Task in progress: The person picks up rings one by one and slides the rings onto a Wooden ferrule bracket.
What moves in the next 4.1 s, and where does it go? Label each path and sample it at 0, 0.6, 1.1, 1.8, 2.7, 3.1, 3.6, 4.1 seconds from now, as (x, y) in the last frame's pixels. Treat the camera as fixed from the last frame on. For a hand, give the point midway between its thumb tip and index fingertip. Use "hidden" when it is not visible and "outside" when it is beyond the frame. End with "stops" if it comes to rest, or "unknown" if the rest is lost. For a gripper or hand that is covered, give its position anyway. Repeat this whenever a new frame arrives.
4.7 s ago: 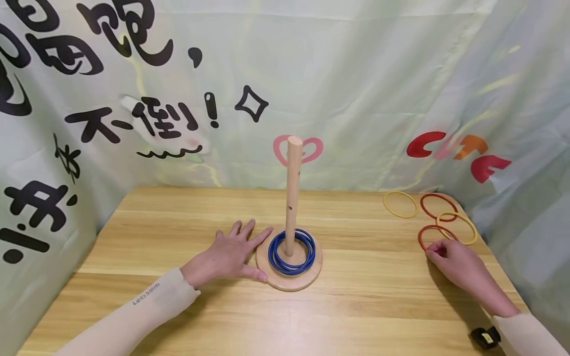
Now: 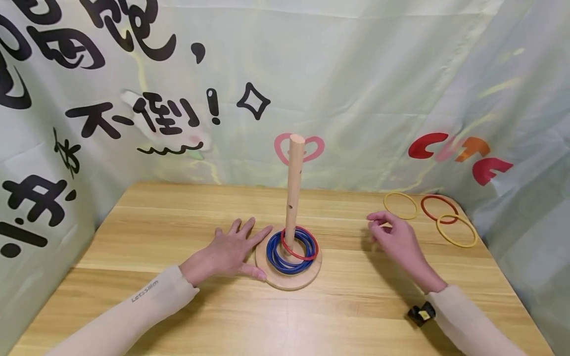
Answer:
yellow plastic ring: (401, 206) (400, 204) (379, 212) (355, 230) (309, 152) (287, 181) (284, 229) (288, 248)
right hand: (374, 220) (400, 212) (382, 217) (374, 219) (338, 142) (314, 169) (306, 218) (306, 235)

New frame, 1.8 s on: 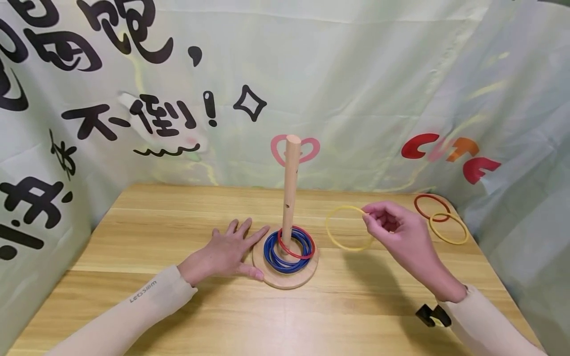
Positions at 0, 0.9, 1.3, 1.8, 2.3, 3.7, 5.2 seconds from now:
yellow plastic ring: (350, 228) (304, 152) (283, 181) (281, 229) (285, 247) stops
yellow plastic ring: (448, 228) (448, 228) (448, 228) (448, 228) (448, 228) hidden (431, 214)
right hand: (369, 218) (332, 142) (310, 170) (302, 217) (302, 234) (424, 214) (429, 226)

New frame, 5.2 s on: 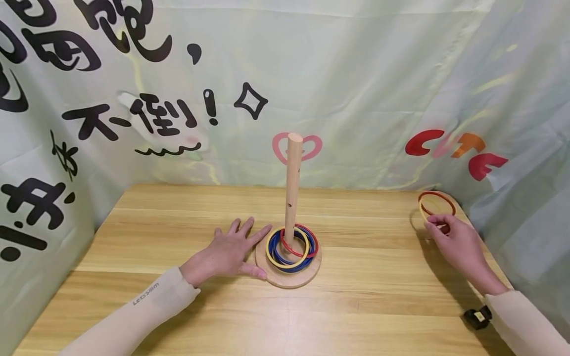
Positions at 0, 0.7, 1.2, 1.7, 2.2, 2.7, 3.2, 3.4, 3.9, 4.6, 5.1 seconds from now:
yellow plastic ring: (436, 213) (380, 228) (354, 233) (325, 194) (303, 152) (296, 193) (292, 236) (291, 242) stops
right hand: (434, 224) (403, 225) (378, 216) (354, 176) (335, 143) (321, 187) (314, 226) (313, 232) (316, 232) (393, 210) (434, 208)

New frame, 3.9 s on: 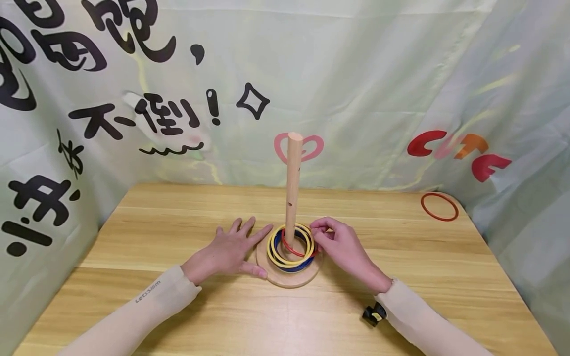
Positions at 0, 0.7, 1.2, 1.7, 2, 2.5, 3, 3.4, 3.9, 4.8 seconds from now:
red plastic ring: (439, 207) (439, 207) (438, 206) (428, 211) (410, 211) (388, 217) (360, 242) (352, 230) (331, 184) (297, 179)
right hand: (317, 232) (394, 211) (437, 210) (428, 221) (418, 217) (401, 225) (382, 229) (376, 215) (359, 175) (321, 173)

